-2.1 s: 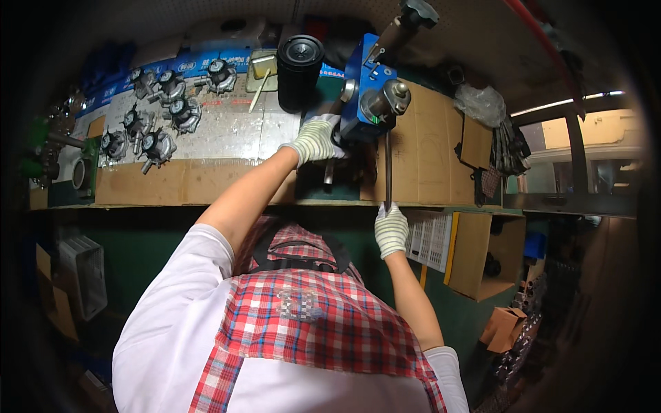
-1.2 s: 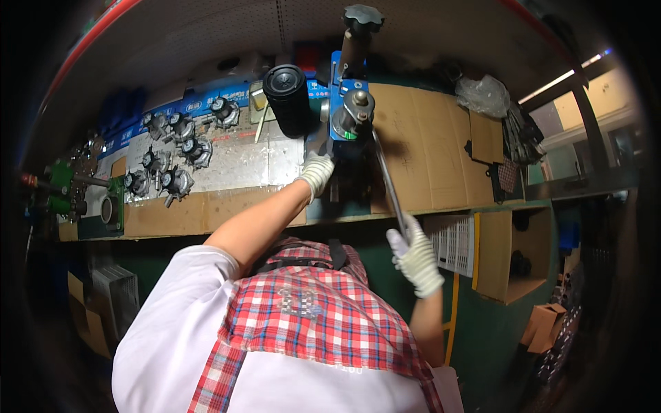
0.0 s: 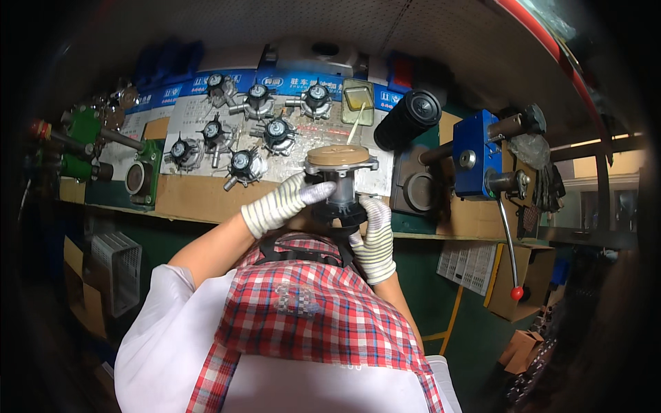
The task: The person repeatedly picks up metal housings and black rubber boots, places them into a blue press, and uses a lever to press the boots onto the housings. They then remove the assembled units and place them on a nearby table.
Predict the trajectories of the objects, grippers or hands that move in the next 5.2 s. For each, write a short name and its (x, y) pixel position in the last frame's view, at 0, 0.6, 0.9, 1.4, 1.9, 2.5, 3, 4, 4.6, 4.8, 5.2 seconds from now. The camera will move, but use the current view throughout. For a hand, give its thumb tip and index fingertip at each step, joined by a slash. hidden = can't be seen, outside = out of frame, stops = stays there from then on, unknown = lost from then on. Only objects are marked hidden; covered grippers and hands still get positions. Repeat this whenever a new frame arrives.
metal housing with black boot fitted: (339, 184) (352, 199) (367, 214) (452, 232) (486, 221) hidden hidden hidden hidden hidden hidden
silver metal housing with motor: (278, 135) (278, 135) (278, 135) (278, 135) (282, 135) (325, 188) (325, 203) (333, 175) (294, 169) (280, 174) (290, 156)
thin pale-handled brush: (355, 124) (355, 124) (355, 124) (355, 124) (355, 124) (355, 124) (372, 121) (360, 143) (359, 117) (357, 115) (352, 126)
left hand: (331, 189)/(343, 178) (345, 191)/(367, 177) (368, 202)/(388, 186) (405, 227)/(404, 248) (293, 140)/(274, 118) (336, 198)/(311, 180) (315, 213)/(326, 181) (346, 184)/(337, 176) (291, 192)/(305, 169) (280, 190)/(288, 165) (293, 151)/(308, 155)
right hand: (349, 223)/(363, 196) (363, 252)/(391, 224) (372, 261)/(381, 230) (462, 236)/(455, 234) (496, 231)/(483, 230) (353, 151)/(359, 150) (368, 135)/(376, 127) (384, 152)/(378, 147) (360, 123)/(363, 129) (354, 121)/(360, 129) (399, 117)/(417, 101)

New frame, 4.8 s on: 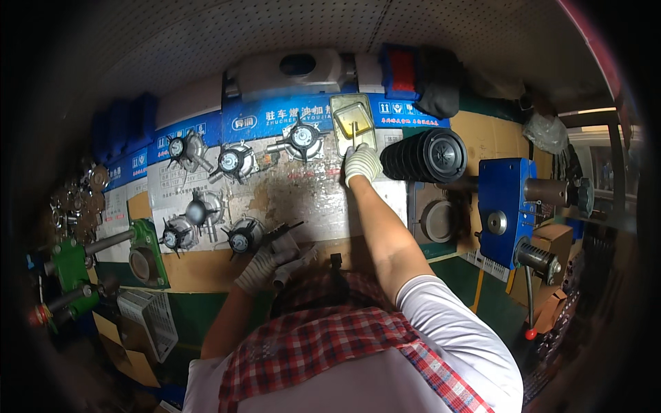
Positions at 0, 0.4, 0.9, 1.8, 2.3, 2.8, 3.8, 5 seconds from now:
silver metal housing with motor: (287, 252) (293, 245) (347, 232) (417, 276) (440, 241) (436, 225) (453, 238) (447, 238)
round black rubber boot: (444, 156) (443, 154) (482, 194) (445, 285) (443, 219) (434, 209) (461, 213) (446, 221)
thin pale-handled brush: (354, 137) (353, 160) stops
steel press lever with red knob: (531, 299) (531, 299) (531, 299) (531, 299) (531, 299) (531, 299) (500, 259) (469, 220)
left hand: (292, 269)/(293, 241) (296, 244)/(312, 230) (353, 235)/(336, 199) (420, 260)/(416, 232) (442, 243)/(430, 219) (440, 231)/(440, 200) (463, 228)/(458, 199) (435, 218)/(433, 215)
right hand: (352, 147)/(361, 152) (414, 169)/(436, 147) (499, 208)/(508, 177) (464, 267)/(452, 251) (462, 214)/(467, 206) (442, 197)/(441, 186) (484, 274)/(485, 274) (458, 231)/(461, 227)

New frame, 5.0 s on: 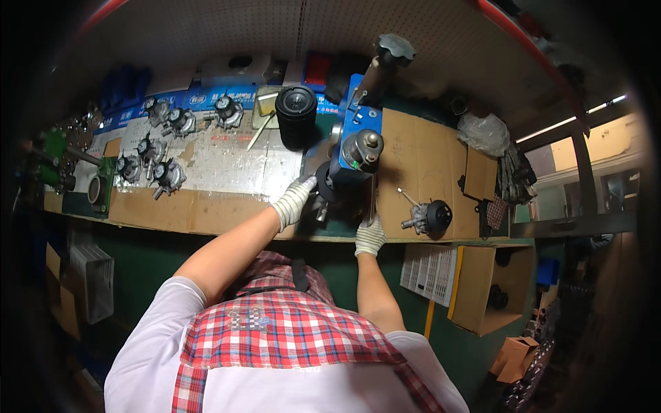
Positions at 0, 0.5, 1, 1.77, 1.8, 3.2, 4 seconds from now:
silver metal housing with motor: (326, 196) (335, 187) (315, 194) (237, 148) (237, 148) (215, 183) (227, 180)
round black rubber boot: (328, 181) (347, 170) (333, 188) (231, 188) (228, 191) (213, 228) (226, 220)
steel press lever with red knob: (373, 201) (388, 218) (401, 230) stops
left hand: (316, 175)/(319, 178) (328, 163)/(312, 164) (331, 168)/(319, 162) (201, 165)/(215, 158) (197, 161)/(213, 161) (216, 163)/(244, 175) (237, 200)/(250, 175)
right hand: (365, 218)/(370, 216) (388, 263)/(407, 243) (344, 217)/(340, 216) (216, 195)/(251, 169) (211, 201)/(246, 171) (279, 177)/(294, 164) (221, 207)/(267, 168)

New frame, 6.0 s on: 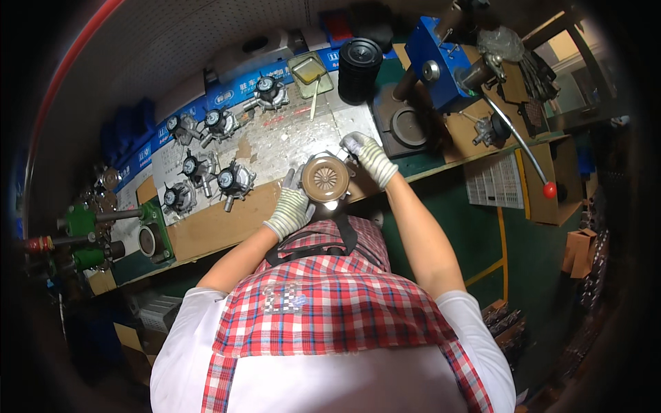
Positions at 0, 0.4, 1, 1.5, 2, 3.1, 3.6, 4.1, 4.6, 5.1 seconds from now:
metal housing with black boot fitted: (492, 130) (492, 130) (492, 130) (492, 130) (492, 130) (492, 130) (492, 130) (492, 130) (484, 123) (481, 117)
silver metal housing with motor: (326, 179) (312, 178) (315, 190) (339, 162) (382, 159) (408, 181) (409, 186) (489, 221) (477, 278) (464, 316)
round black rubber boot: hidden hidden hidden (334, 195) (382, 207) (404, 226) (402, 226) (476, 245) (469, 293) (461, 324)
left hand: (312, 203)/(315, 179) (276, 168)/(280, 161) (300, 154)/(300, 169) (293, 146)/(310, 137) (396, 183)/(400, 165) (418, 207)/(421, 186) (419, 204)/(424, 202) (506, 232)/(494, 241) (471, 120)/(465, 122) (495, 115)/(485, 110)
right hand: (342, 140)/(340, 144) (318, 144)/(318, 142) (332, 158)/(331, 179) (369, 139)/(351, 142) (440, 185)/(408, 212) (442, 233)/(451, 215) (424, 237)/(444, 214) (490, 258)/(502, 249) (485, 301)/(491, 308) (454, 344)/(447, 358)

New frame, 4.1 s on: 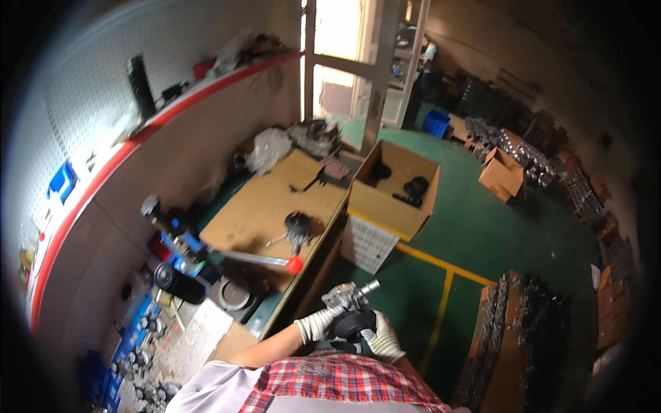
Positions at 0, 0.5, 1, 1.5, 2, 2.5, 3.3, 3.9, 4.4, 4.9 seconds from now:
metal housing with black boot fitted: (299, 229) (294, 231) (289, 229) (374, 262) (445, 286) (516, 318) (511, 405) (516, 407) (516, 407) hidden
silver metal housing with motor: (346, 300) (398, 335) (436, 357) (462, 371) (466, 400) outside outside outside hidden hidden
round black rubber boot: (354, 325) (406, 349) (442, 363) (468, 371) (470, 401) outside outside outside hidden hidden
left hand: (348, 303)/(358, 313) (288, 237)/(288, 241) (307, 210)/(298, 215) (387, 223)/(375, 220) (445, 278)/(433, 271) (513, 316)/(505, 312) (511, 404)/(505, 400) (493, 328)/(487, 322) (440, 325)/(431, 320) (430, 272)/(423, 268)
right hand: (357, 332)/(373, 309) (440, 331)/(455, 326) (456, 379)/(466, 388) (485, 363)/(480, 374) (489, 396)/(479, 409) outside outside outside (511, 391)/(508, 393) (498, 327)/(497, 331)

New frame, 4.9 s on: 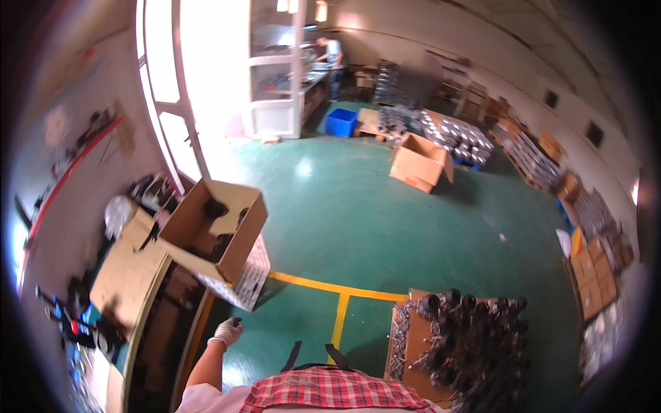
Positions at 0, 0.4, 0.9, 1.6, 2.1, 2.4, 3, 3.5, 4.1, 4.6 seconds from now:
silver metal housing with motor: hidden hidden hidden hidden outside (103, 409) (104, 405) (84, 396) (83, 390) (90, 404)
thin pale-handled brush: hidden hidden hidden (82, 365) (82, 365) (82, 365) (83, 354) hidden (68, 372) (82, 354)
left hand: (240, 327)/(237, 321) outside outside outside outside outside (105, 405)/(105, 401) (84, 393)/(89, 396) (82, 386)/(87, 388) (86, 398)/(91, 398)
right hand: (380, 375)/(384, 377) (383, 312)/(392, 311) (219, 352)/(225, 349) outside unknown

